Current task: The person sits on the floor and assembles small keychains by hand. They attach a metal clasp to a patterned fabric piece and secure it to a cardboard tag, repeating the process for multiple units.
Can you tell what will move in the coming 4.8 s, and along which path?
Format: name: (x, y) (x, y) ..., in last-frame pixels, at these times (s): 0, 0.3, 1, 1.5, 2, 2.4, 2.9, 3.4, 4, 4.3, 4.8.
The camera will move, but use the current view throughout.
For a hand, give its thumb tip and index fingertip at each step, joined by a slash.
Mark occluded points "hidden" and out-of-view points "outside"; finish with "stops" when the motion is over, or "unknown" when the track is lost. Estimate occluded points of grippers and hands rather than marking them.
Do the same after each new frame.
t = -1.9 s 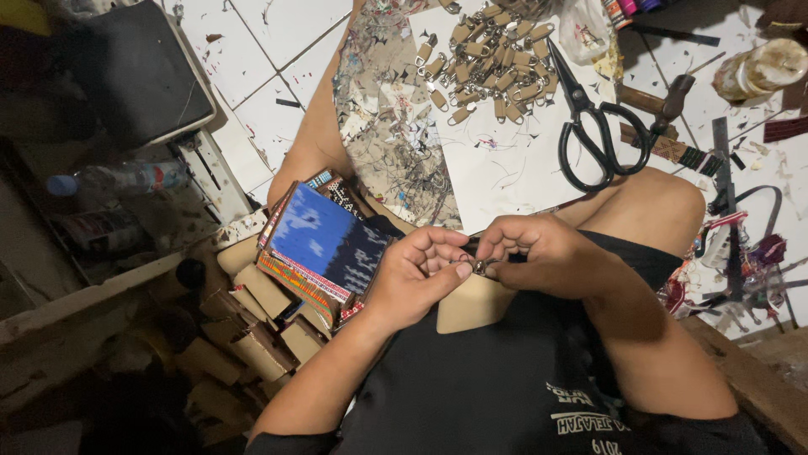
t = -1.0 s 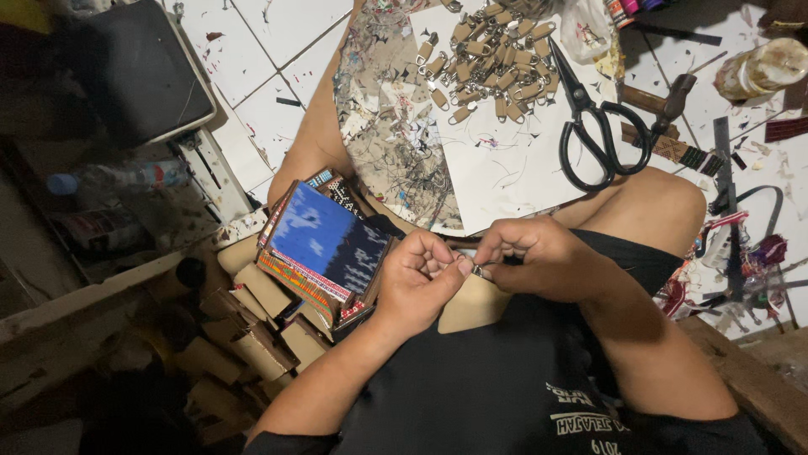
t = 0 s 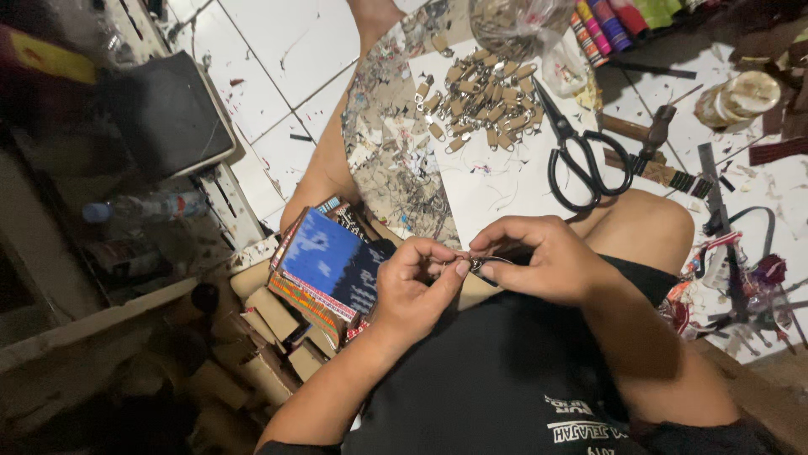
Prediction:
tan zipper pouch with patterned fabric: (476, 288) (480, 278) (462, 279) (475, 305) (472, 293) (473, 296) (472, 309) (471, 332) (463, 317) (464, 313) (467, 319)
metal zipper slider with tan pull tab: (477, 264) (482, 255) (470, 251) (470, 264) (470, 260) (471, 268) (471, 278) (472, 289) (464, 278) stops
left hand: (462, 265)/(446, 259) (469, 263)/(458, 267) (456, 264)/(451, 255) (465, 267)/(458, 267) (458, 266)/(455, 270) (462, 263)/(455, 268) (455, 272)/(450, 275) (455, 285)/(462, 277) (450, 272)/(446, 276) (447, 266)/(447, 267) (454, 272)/(452, 272)
right hand: (486, 273)/(477, 253) (480, 267)/(477, 256) (480, 262)/(471, 245) (472, 269)/(473, 262) (479, 261)/(470, 253) (478, 264)/(482, 271) (474, 269)/(479, 279) (481, 292)/(475, 293) (473, 278)/(473, 282) (474, 277)/(466, 273) (467, 282)/(466, 279)

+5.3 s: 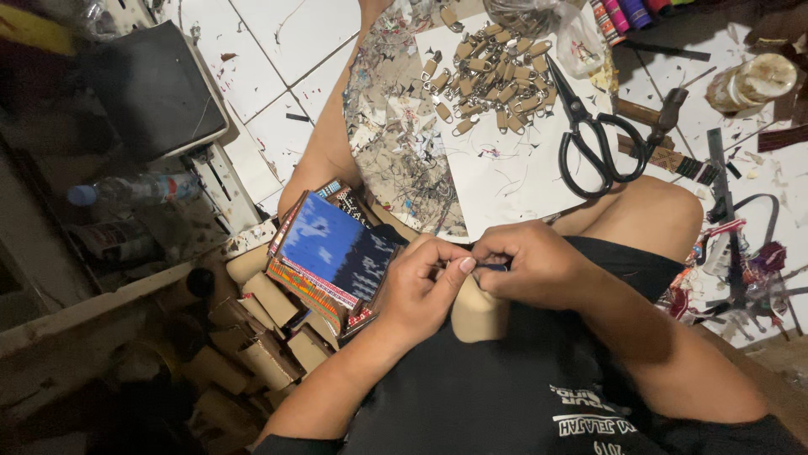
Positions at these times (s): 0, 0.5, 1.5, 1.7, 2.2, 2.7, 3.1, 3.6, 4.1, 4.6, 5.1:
tan zipper pouch with patterned fabric: (480, 310) (465, 235) (460, 217) (461, 232) (465, 226) (482, 199) (495, 175) (505, 156) (505, 156) (516, 143) (498, 236)
metal zipper slider with tan pull tab: hidden hidden hidden hidden (476, 215) (437, 229) (379, 214) (454, 220) (528, 203) (521, 195) (520, 195)
left hand: (468, 259)/(466, 258) (445, 241)/(435, 204) (430, 226)/(452, 224) (466, 229)/(477, 222) (469, 222)/(475, 234) (431, 228)/(434, 233) (371, 221)/(382, 220) (441, 221)/(451, 212) (504, 209)/(501, 168) (510, 175)/(505, 113) (497, 257)/(486, 224)
right hand: (479, 276)/(480, 273) (511, 215)/(495, 205) (491, 197)/(489, 198) (482, 216)/(478, 216) (486, 208)/(485, 210) (521, 176)/(517, 179) (533, 173)/(528, 171) (537, 203)/(540, 192) (533, 202)/(528, 185) (512, 202)/(522, 181) (546, 198)/(524, 182)

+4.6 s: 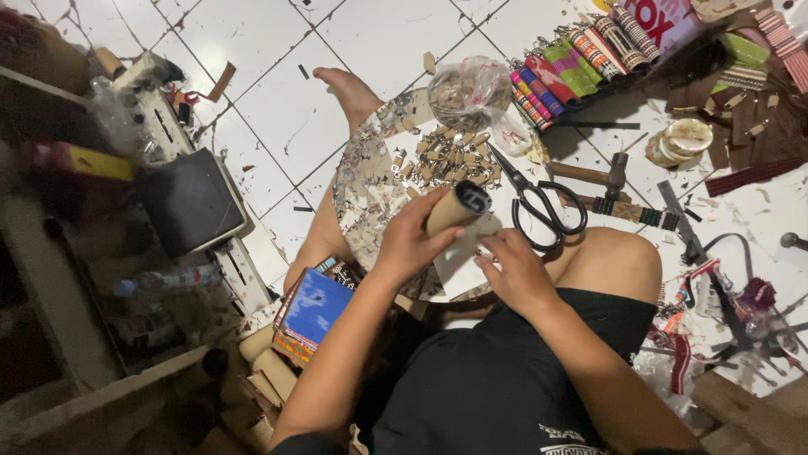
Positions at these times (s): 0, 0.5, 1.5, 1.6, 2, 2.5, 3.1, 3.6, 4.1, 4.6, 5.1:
tan zipper pouch with patterned fabric: (456, 210) (449, 285) (438, 350) (437, 351) (438, 349) (445, 342) (448, 345) (447, 343) (442, 340) (443, 342) (442, 347)
metal zipper slider with tan pull tab: (485, 253) (484, 253) (484, 254) (484, 254) (484, 254) (484, 254) (484, 254) (484, 254) (484, 255) (468, 281) (457, 295)
left hand: (462, 235)/(449, 189) (458, 305)/(447, 278) (433, 313)/(433, 302) (433, 313)/(433, 301) (434, 311)/(433, 303) (425, 297)/(432, 295) (442, 306)/(442, 296) (436, 302)/(439, 296) (437, 304)/(438, 293) (440, 306)/(437, 292) (438, 309)/(439, 299)
right hand: (476, 259)/(481, 240) (487, 250)/(471, 240) (448, 310)/(440, 305) (450, 309)/(442, 306) (450, 305)/(444, 305) (455, 299)/(453, 299) (457, 301)/(453, 300) (462, 300)/(454, 300) (484, 260)/(490, 253) (465, 291)/(464, 274) (454, 308)/(449, 296)

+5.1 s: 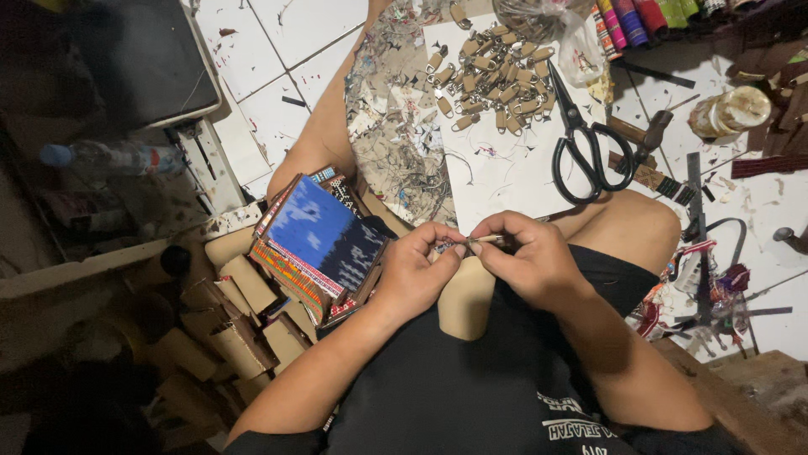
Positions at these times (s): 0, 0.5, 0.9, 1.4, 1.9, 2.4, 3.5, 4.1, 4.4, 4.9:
metal zipper slider with tan pull tab: (485, 239) (484, 239) (483, 243) (482, 245) (483, 247) (480, 250) (477, 252) (478, 256) (483, 259) (489, 242)
right hand: (478, 252)/(474, 239) (481, 251)/(479, 239) (481, 249)/(477, 236) (481, 252)/(473, 242) (483, 255)/(475, 246) (482, 266)/(485, 242) (488, 255)/(487, 250) (486, 267)/(483, 261) (483, 268)/(485, 264) (495, 250)/(494, 245)

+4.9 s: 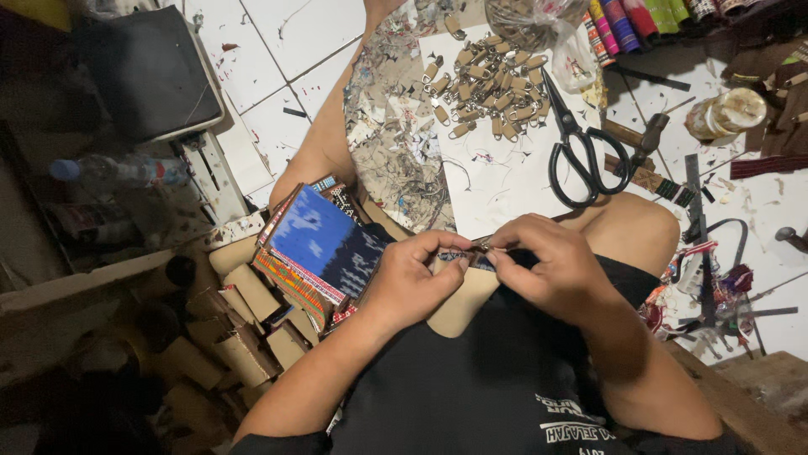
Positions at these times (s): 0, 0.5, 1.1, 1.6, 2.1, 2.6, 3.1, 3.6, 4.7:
metal zipper slider with tan pull tab: (487, 248) (513, 236) (497, 240) (492, 255) stops
left hand: (458, 267)/(466, 248) (463, 255)/(465, 249) (476, 249)/(475, 247) (451, 237)/(456, 244) (444, 231)/(430, 209) (463, 267)/(464, 250) (466, 263)/(461, 238) (459, 256)/(460, 231) (463, 266)/(471, 248)
right hand: (494, 256)/(492, 250) (512, 245)/(510, 230) (492, 252)/(495, 235) (487, 267)/(486, 256) (488, 266)/(483, 255) (493, 262)/(489, 249) (487, 262)/(484, 249) (485, 267)/(480, 256) (486, 269)/(480, 256)

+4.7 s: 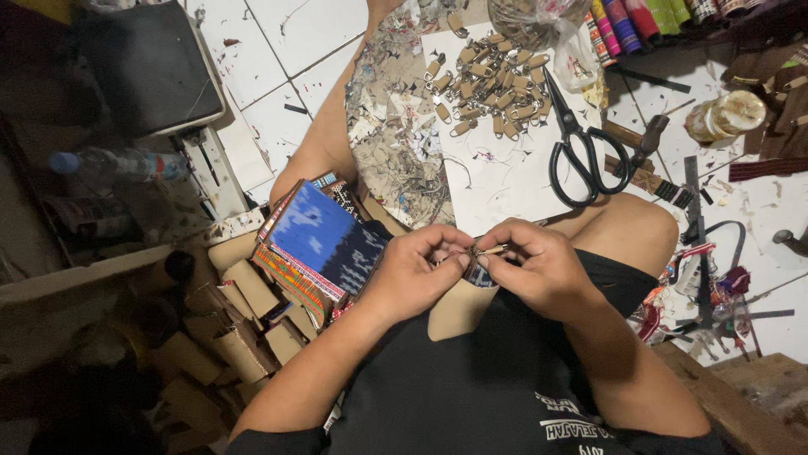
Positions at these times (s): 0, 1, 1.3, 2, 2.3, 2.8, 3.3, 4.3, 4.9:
metal zipper slider with tan pull tab: (486, 250) (475, 251) (471, 252) (478, 251) (482, 248) (479, 246) (471, 245) (473, 248) (469, 257)
left hand: (463, 262)/(471, 244) (459, 265)/(445, 250) (454, 267)/(441, 253) (443, 256)/(433, 239) (437, 250)/(428, 233) (453, 256)/(442, 230) (455, 255)/(446, 227) (456, 258)/(452, 227) (454, 255)/(456, 234)
right hand: (486, 265)/(480, 252) (474, 257)/(471, 251) (474, 259)/(469, 253) (478, 258)/(469, 248) (475, 254)/(470, 246) (477, 256)/(470, 242) (474, 252)/(467, 241) (473, 256)/(466, 250) (470, 262)/(459, 251)

